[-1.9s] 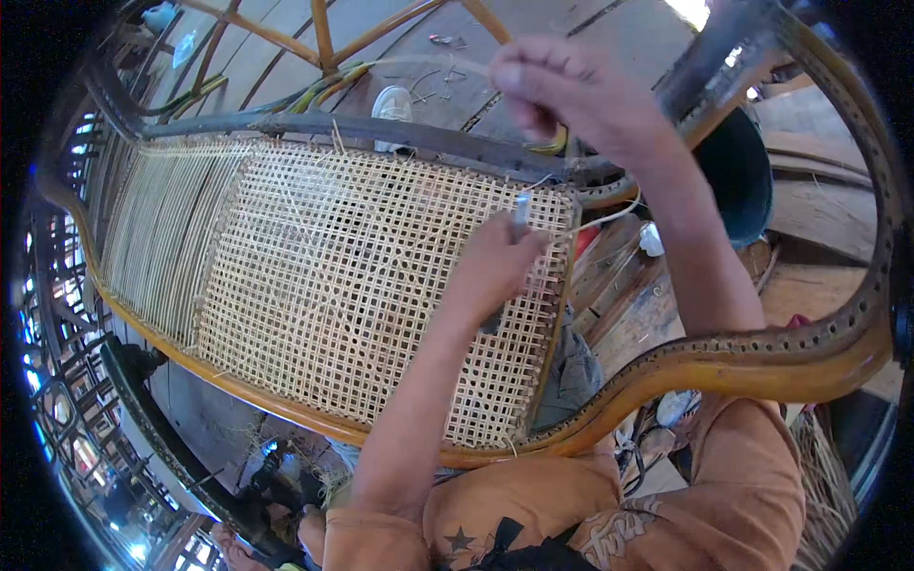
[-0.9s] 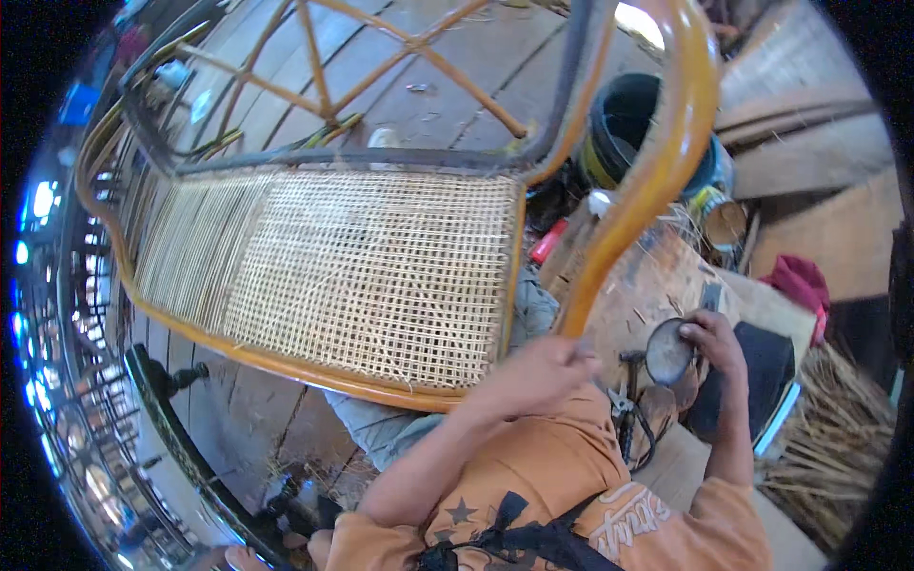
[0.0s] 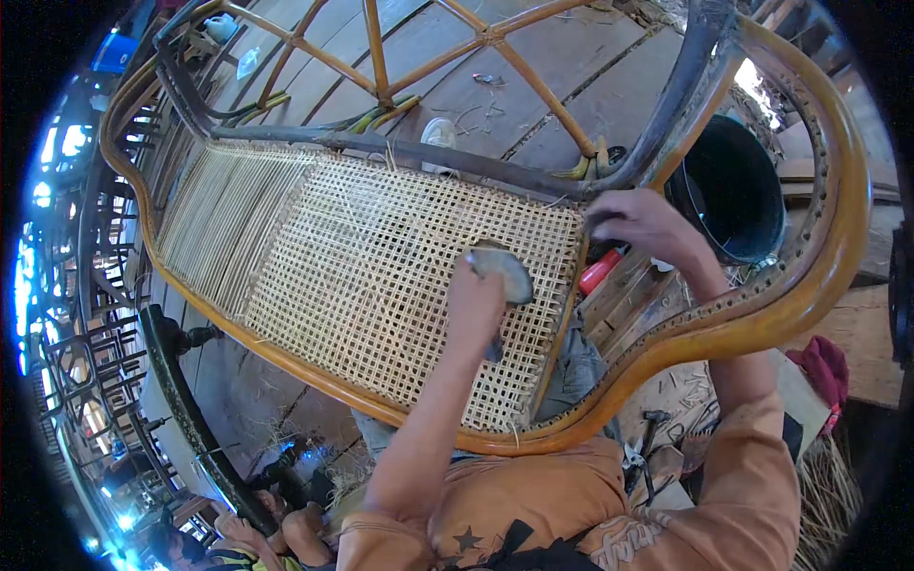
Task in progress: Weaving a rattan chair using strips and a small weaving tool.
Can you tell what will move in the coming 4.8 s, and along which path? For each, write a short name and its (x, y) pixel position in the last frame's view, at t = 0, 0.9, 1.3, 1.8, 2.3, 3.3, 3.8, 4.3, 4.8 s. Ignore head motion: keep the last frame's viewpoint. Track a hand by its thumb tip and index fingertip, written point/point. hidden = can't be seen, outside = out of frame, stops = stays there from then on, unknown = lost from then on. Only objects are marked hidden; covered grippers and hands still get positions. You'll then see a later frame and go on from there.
small metal weaving tool with dark handle: (491, 335) (505, 326) (547, 297) (537, 264) (589, 246) (384, 365) (382, 374) (522, 285) (481, 292)
thin pale rattan strip: (557, 204) (529, 146) (543, 109) (587, 74) (661, 200) (381, 304) (409, 247) (610, 190) (641, 228)
round metal disc with dark rim: (501, 276) (522, 227) (525, 173) (528, 110) (624, 201) (662, 420) (645, 436) stops
left hand: (490, 279)/(480, 259) (526, 266)/(522, 256) (555, 230)/(557, 234) (560, 198)/(550, 190) (613, 243)/(589, 260) (342, 298)/(356, 294) (374, 273)/(384, 270) (542, 230)/(546, 238) (527, 240)/(512, 256)
right hand: (604, 237)/(598, 226) (546, 225)/(542, 211) (548, 176)/(552, 160) (554, 123)/(549, 108) (627, 215)/(624, 204) (688, 415)/(694, 407) (477, 210)/(473, 209) (475, 203)/(482, 196) (555, 231)/(554, 226)

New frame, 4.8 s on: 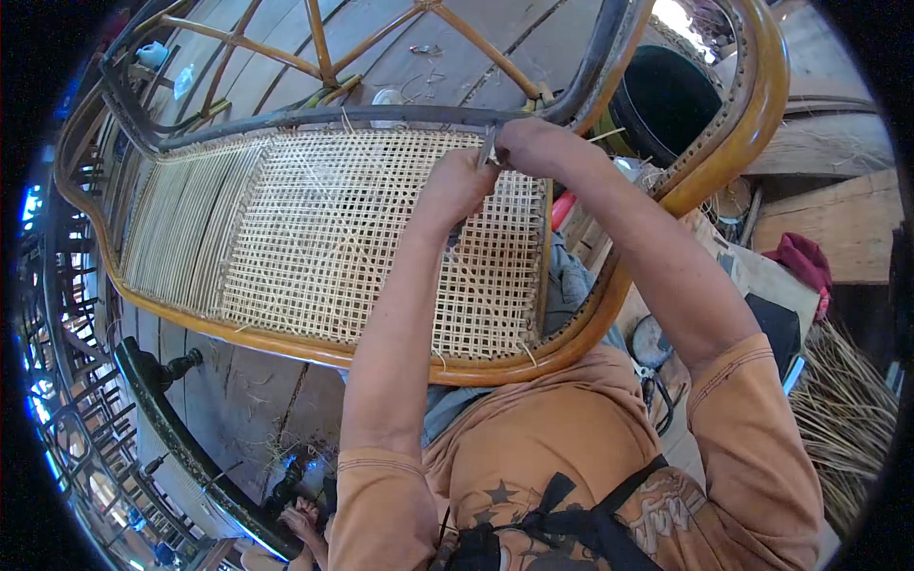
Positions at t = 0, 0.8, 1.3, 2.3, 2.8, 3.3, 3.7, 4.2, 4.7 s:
small metal weaving tool with dark handle: (460, 223) (439, 173) (436, 172) (429, 170) (417, 190) (429, 177) (393, 184) (338, 224) (409, 189)
thin pale rattan strip: (600, 137) (609, 147) (604, 148) (593, 147) (589, 150) (589, 150) (589, 150) (579, 142) (588, 141)
left hand: (496, 164)/(483, 183) (489, 185)/(488, 187) (486, 191)/(480, 188) (479, 193)/(484, 186) (479, 199)/(480, 192) (489, 191)/(488, 183) (461, 188)/(458, 180) (435, 207)/(407, 206) (469, 201)/(468, 192)
right hand: (519, 154)/(517, 152) (532, 169)/(532, 166) (530, 173)/(528, 171) (517, 178)/(519, 174) (515, 189)/(515, 184) (527, 188)/(515, 176) (526, 181)/(517, 176) (488, 185)/(489, 180) (516, 190)/(521, 186)

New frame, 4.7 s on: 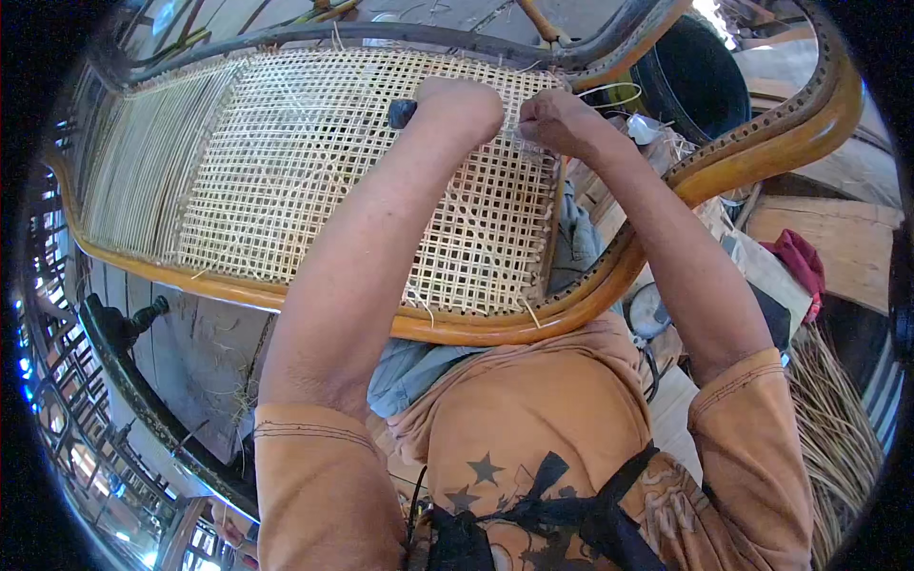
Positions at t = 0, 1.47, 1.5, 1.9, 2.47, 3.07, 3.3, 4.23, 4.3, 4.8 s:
small metal weaving tool with dark handle: (404, 113) (325, 139) (335, 138) (406, 116) (391, 118) (439, 92) (456, 128) (400, 182) (389, 189) (262, 259)
thin pale rattan strip: (618, 89) (613, 91) (613, 91) (616, 89) (611, 91) (503, 100) (501, 114) (500, 120) (498, 128) (414, 179)
left hand: (474, 132)/(472, 122) (428, 125)/(411, 125) (435, 125)/(422, 125) (469, 136)/(469, 129) (462, 138)/(460, 130) (435, 111)/(413, 110) (457, 153)/(432, 144) (459, 161)/(439, 170) (447, 163)/(426, 172) (297, 244)/(287, 258)
right hand: (527, 128)/(533, 125) (481, 120)/(481, 122) (491, 118)/(493, 119) (519, 127)/(527, 127) (516, 127)/(515, 119) (542, 89)/(546, 89) (550, 92)/(554, 92) (555, 97)/(549, 89) (557, 95)/(550, 87) (548, 103)/(544, 103)

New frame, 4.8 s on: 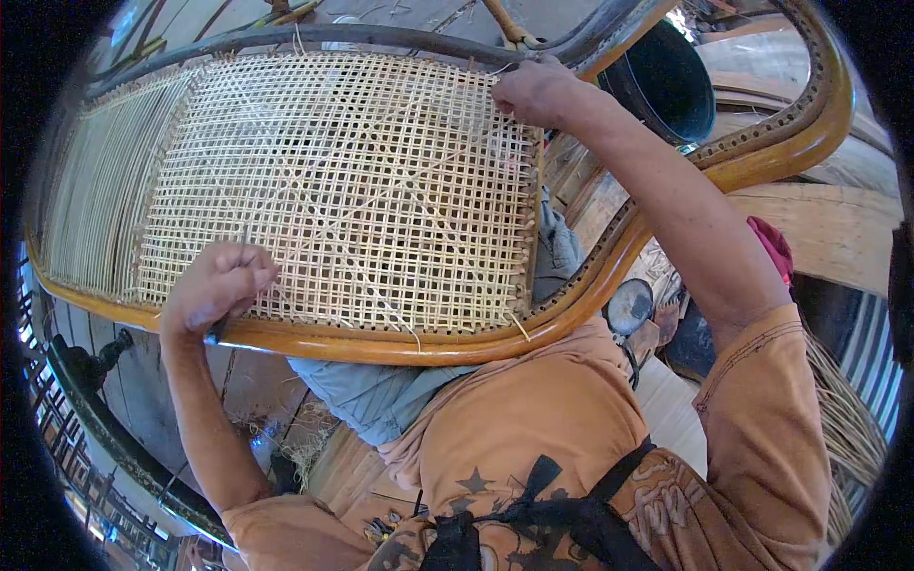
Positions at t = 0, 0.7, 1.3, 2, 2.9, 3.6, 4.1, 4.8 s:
small metal weaving tool with dark handle: (228, 293) (189, 347) (182, 383) (192, 345) (416, 150) (441, 155) (263, 191) (322, 155)
thin pale rattan strip: (386, 193) (343, 233) (354, 232) (402, 162) (570, 116) (563, 96) (516, 73) (513, 75)
left hand: (266, 272)/(256, 289) (204, 341)/(194, 356) (190, 382)/(189, 397) (265, 223)/(255, 231) (396, 165)/(389, 167) (434, 162)/(417, 161) (398, 164)/(363, 166) (404, 161)/(398, 156)
right hand: (519, 107)/(515, 107) (505, 113)/(500, 111) (495, 96)/(490, 91) (471, 29)/(499, 82) (496, 148)/(500, 146) (489, 154)/(489, 152) (463, 135)/(475, 125) (462, 161)/(474, 159)

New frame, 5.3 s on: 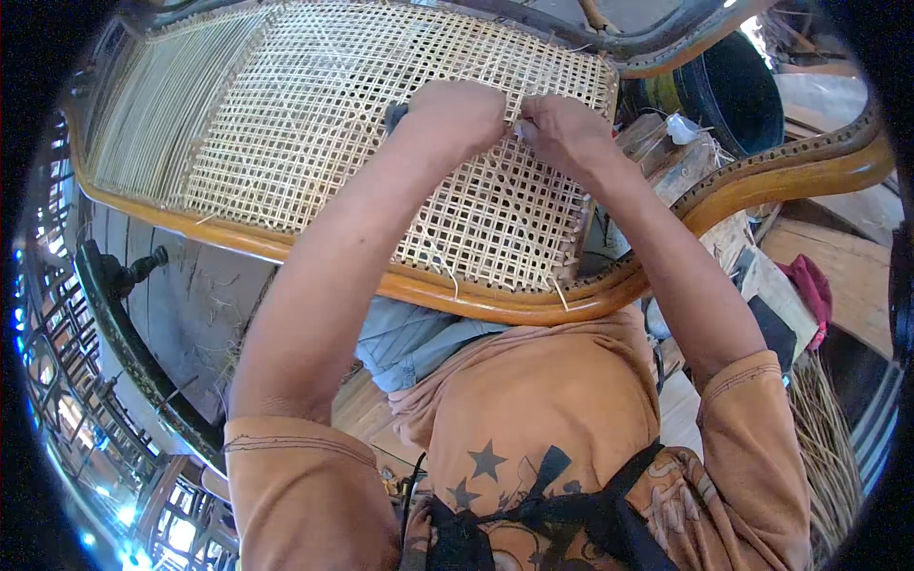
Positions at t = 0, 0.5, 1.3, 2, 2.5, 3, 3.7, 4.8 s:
small metal weaving tool with dark handle: (398, 118) (343, 109) (304, 154) (383, 110) (385, 129) (396, 126) (347, 132) (330, 151)
thin pale rattan strip: (586, 60) (589, 65) (585, 64) (583, 55) (584, 57) (586, 54) (577, 48) (564, 59)
left hand: (490, 127)/(480, 120) (444, 111)/(428, 107) (417, 125)/(391, 125) (464, 120)/(461, 120) (468, 131)/(467, 124) (471, 135)/(469, 131) (452, 122)/(425, 113) (431, 128)/(405, 121)
right hand: (526, 124)/(533, 120) (540, 120)/(540, 116) (549, 105)/(552, 104) (524, 131)/(538, 133) (523, 132)/(533, 130) (514, 131)/(531, 129) (520, 124)/(508, 113) (516, 126)/(511, 114)

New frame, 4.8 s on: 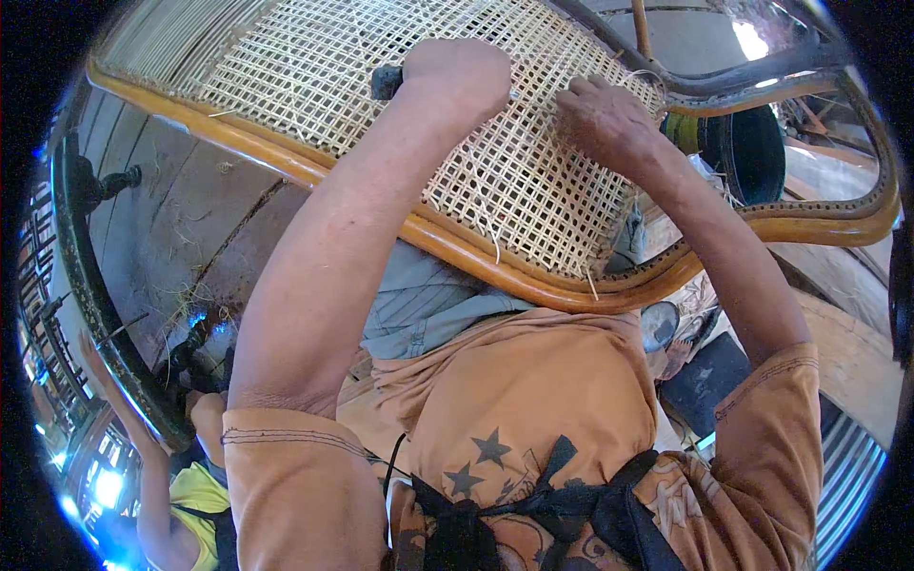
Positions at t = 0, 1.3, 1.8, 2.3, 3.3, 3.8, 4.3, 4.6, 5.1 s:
small metal weaving tool with dark handle: (388, 83) (476, 63) (425, 66) (343, 117) (485, 110) (355, 132) (329, 159) (254, 163) (211, 180)
thin pale rattan strip: (643, 77) (649, 84) (654, 75) (658, 78) (580, 115) (494, 120) (486, 123) (476, 124) (453, 126)
left hand: (504, 93)/(475, 79) (534, 107)/(530, 106) (519, 95)/(506, 88) (480, 96)/(442, 100) (512, 128)/(488, 130) (371, 149)/(338, 160) (346, 175)/(322, 190) (297, 159)/(278, 180) (230, 175)/(214, 201)
right hand: (574, 120)/(571, 108) (569, 128)/(578, 130) (559, 120)/(559, 108) (564, 82)/(570, 79) (636, 107)/(662, 68) (616, 138)/(616, 90) (603, 117)/(598, 105) (606, 121)/(600, 112) (595, 127)/(596, 119)

